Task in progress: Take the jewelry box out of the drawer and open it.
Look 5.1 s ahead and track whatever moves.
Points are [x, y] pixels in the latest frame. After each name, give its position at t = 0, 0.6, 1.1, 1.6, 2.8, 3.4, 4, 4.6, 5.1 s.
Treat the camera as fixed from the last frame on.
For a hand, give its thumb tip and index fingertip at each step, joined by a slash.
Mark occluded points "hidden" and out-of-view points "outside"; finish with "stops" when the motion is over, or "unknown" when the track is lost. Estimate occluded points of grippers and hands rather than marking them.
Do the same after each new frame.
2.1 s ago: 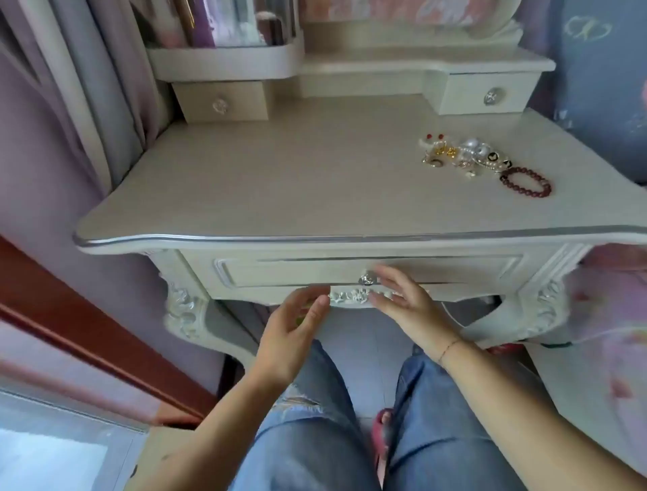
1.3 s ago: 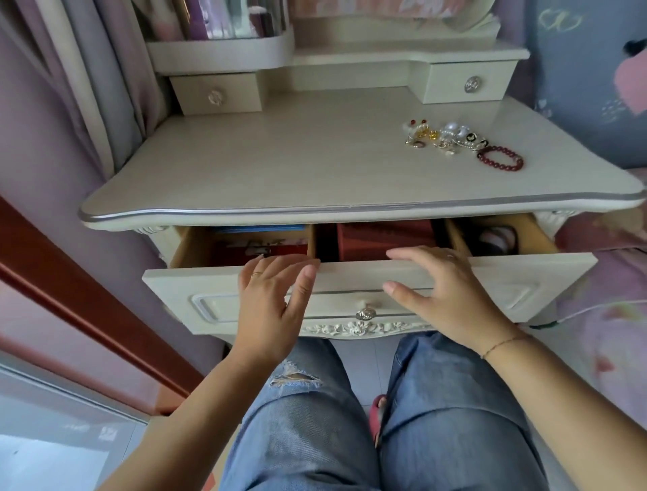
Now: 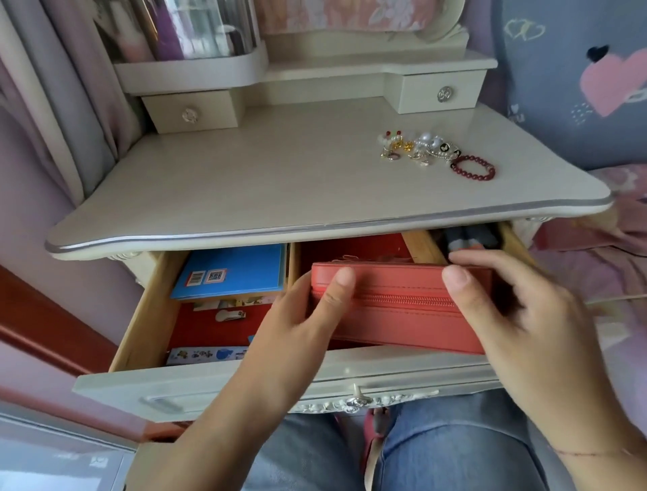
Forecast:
wide white vanity drawer: [356, 373] [356, 373] [356, 373] [352, 359] [316, 250] stops
red jewelry box: [398, 306] [337, 168] [332, 161] [333, 166] [333, 166] [338, 172] [339, 168] [334, 165] [309, 155]
left hand: [352, 270]/[370, 277] [294, 135]/[292, 139] [309, 190]/[291, 157] [304, 379]/[288, 243] [283, 205]/[266, 186] [265, 116]/[297, 132] [277, 154]/[286, 149] [262, 163]/[269, 163] [271, 189]/[277, 188]
right hand: [456, 270]/[443, 261] [375, 175]/[385, 139] [359, 215]/[397, 136] [382, 373]/[389, 234] [363, 218]/[403, 164] [323, 172]/[330, 141] [322, 166]/[321, 135] [322, 171]/[327, 140] [290, 162]/[311, 138]

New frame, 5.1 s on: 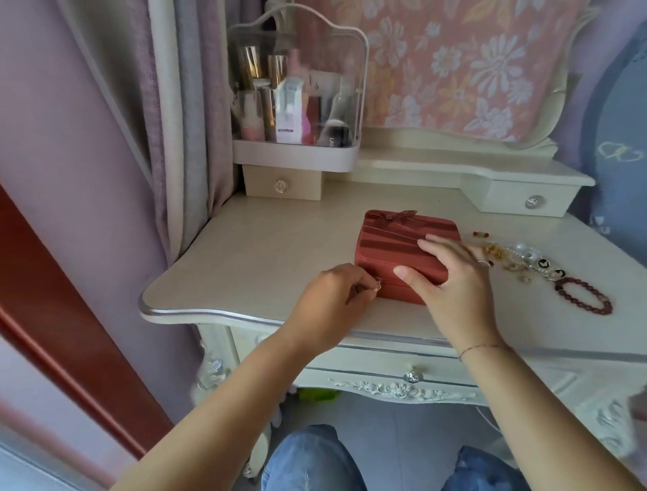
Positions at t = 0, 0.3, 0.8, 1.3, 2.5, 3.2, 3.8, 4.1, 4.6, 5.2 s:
red jewelry box: [406, 255] [415, 258] [416, 256] [417, 257] [404, 260] [381, 264] [392, 266] [403, 269] [400, 259] [395, 259]
left hand: [371, 289]/[376, 288] [409, 259]/[395, 258] [388, 227]/[412, 247] [389, 232]/[413, 245] [460, 262]/[434, 245] [446, 262]/[440, 247] [376, 291]/[367, 246] [389, 240]/[363, 245] [362, 191]/[363, 207] [348, 198]/[362, 219]
right hand: [394, 265]/[415, 242] [417, 290]/[453, 274] [386, 290]/[398, 299] [406, 289]/[414, 298] [447, 308]/[456, 309] [456, 250]/[466, 254] [430, 312]/[452, 245] [468, 247]/[454, 233] [455, 215]/[447, 197] [439, 228]/[428, 221]

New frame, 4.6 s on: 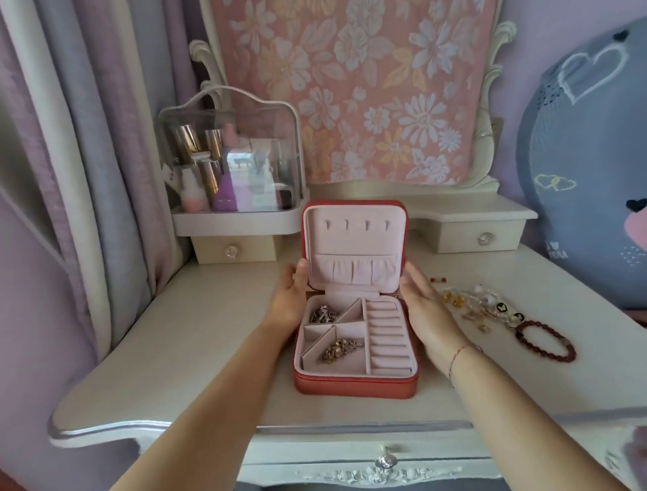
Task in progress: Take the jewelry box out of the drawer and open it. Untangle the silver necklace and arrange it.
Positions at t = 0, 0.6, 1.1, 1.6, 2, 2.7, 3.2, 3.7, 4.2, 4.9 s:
red jewelry box: [356, 319] [353, 318] [352, 315] [354, 318] [350, 314] [349, 314] [350, 314] [349, 315] [269, 311] [229, 307]
silver necklace: [348, 346] [348, 346] [348, 346] [348, 346] [348, 346] [336, 341] [328, 337] [378, 298] [381, 302] [356, 318]
gold charm chain: [336, 350] [336, 350] [336, 350] [336, 350] [336, 350] [326, 348] [319, 335] [371, 272] [371, 279] [344, 319]
left hand: [304, 255]/[310, 269] [293, 263]/[310, 282] [289, 261]/[309, 277] [291, 260]/[309, 280] [290, 261]/[308, 285] [290, 261]/[308, 277] [290, 261]/[309, 277] [283, 262]/[302, 279] [221, 257]/[235, 269] [186, 264]/[195, 267]
right hand: [399, 271]/[390, 252] [389, 283]/[377, 277] [382, 285]/[366, 271] [387, 286]/[374, 274] [337, 335]/[340, 328] [315, 351]/[323, 348] [319, 342]/[331, 341] [379, 274]/[374, 274] [374, 277]/[373, 281] [347, 307]/[345, 304]

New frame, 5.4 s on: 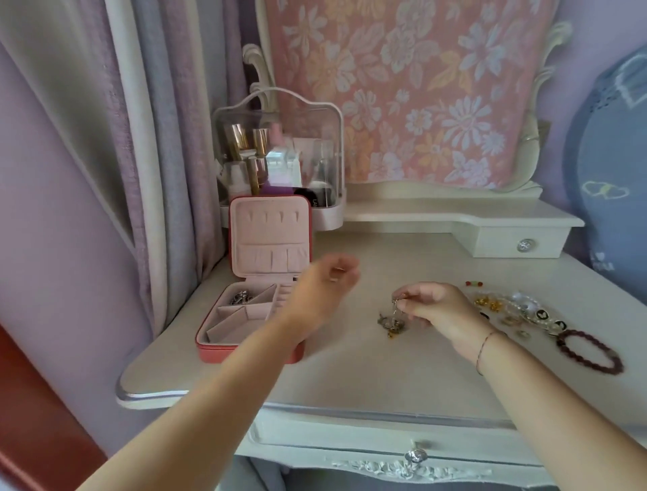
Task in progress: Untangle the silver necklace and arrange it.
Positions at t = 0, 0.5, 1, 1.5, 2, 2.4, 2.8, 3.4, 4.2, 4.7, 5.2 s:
silver necklace: [393, 316] [419, 313] [425, 314] [414, 313] [413, 318] [415, 307] [425, 311] [445, 304] [410, 286] [444, 274] [474, 243]
gold charm chain: [390, 330] [401, 323] [402, 326] [402, 326] [402, 326] [402, 326] [402, 326] [418, 323] [399, 329] [422, 322] [399, 273]
left hand: [354, 269]/[358, 263] [400, 288]/[403, 290] [391, 267]/[387, 287] [392, 261]/[395, 281] [374, 252]/[380, 274] [372, 249]/[375, 261] [379, 267]/[383, 271] [445, 332]/[443, 314] [415, 270]/[424, 269] [422, 328]/[405, 320] [375, 269]/[383, 275]
right hand: [395, 305]/[392, 297] [414, 286]/[411, 288] [422, 282]/[420, 288] [422, 279]/[417, 280] [428, 274]/[421, 279] [469, 250]/[463, 244] [472, 252]/[450, 224] [471, 252]/[440, 232] [407, 297]/[406, 287] [462, 245]/[451, 246] [499, 221]/[491, 220]

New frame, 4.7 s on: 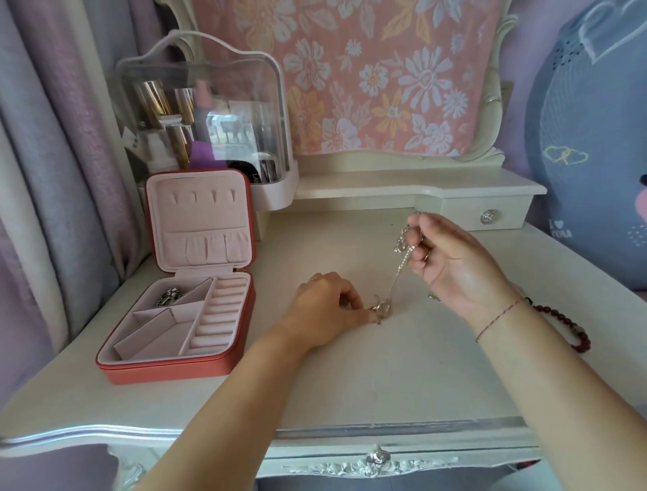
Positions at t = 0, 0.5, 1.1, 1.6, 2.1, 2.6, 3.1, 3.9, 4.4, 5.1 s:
silver necklace: [402, 253] [433, 217] [410, 259] [396, 288] [397, 292] [404, 269] [380, 277] [374, 276] [394, 270] [405, 273]
gold charm chain: [378, 311] [351, 257] [354, 314] [335, 309] [331, 308] stops
left hand: [379, 316]/[360, 309] [324, 252]/[333, 260] [334, 281]/[327, 295] [304, 280]/[294, 281] [351, 294]/[359, 283] [372, 251]/[376, 256] [382, 248]/[380, 264] [378, 237]/[387, 258] [382, 237]/[396, 260] [404, 276]/[404, 269]
right hand: [419, 219]/[408, 221] [460, 188]/[451, 188] [422, 224]/[407, 231] [410, 252]/[398, 265] [407, 258]/[397, 271] [403, 254]/[394, 264] [392, 265]/[384, 264] [366, 287]/[372, 283] [396, 251]/[390, 260] [411, 252]/[404, 242]

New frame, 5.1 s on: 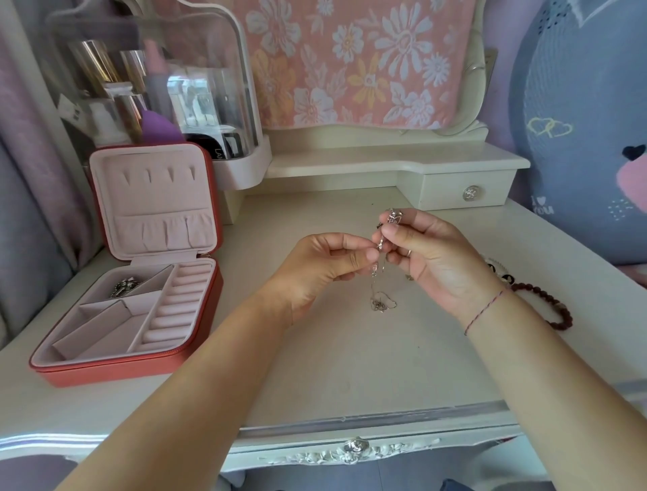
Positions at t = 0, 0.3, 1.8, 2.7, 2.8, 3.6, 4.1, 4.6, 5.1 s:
silver necklace: [380, 253] [384, 255] [368, 252] [378, 247] [381, 250] [371, 215] [370, 222] [379, 228] [372, 241]
left hand: [378, 256]/[380, 249] [371, 249]/[373, 247] [360, 241]/[354, 252] [292, 195]/[296, 225] [288, 195]/[299, 220] [285, 203]/[300, 210] [282, 203]/[297, 214] [323, 218]/[332, 251] [370, 235]/[378, 244]
right hand: [386, 230]/[379, 219] [386, 230]/[379, 219] [387, 225]/[377, 223] [422, 204]/[419, 209] [424, 203]/[421, 209] [422, 205]/[407, 210] [416, 205]/[408, 213] [423, 199]/[407, 203] [382, 222]/[366, 219]

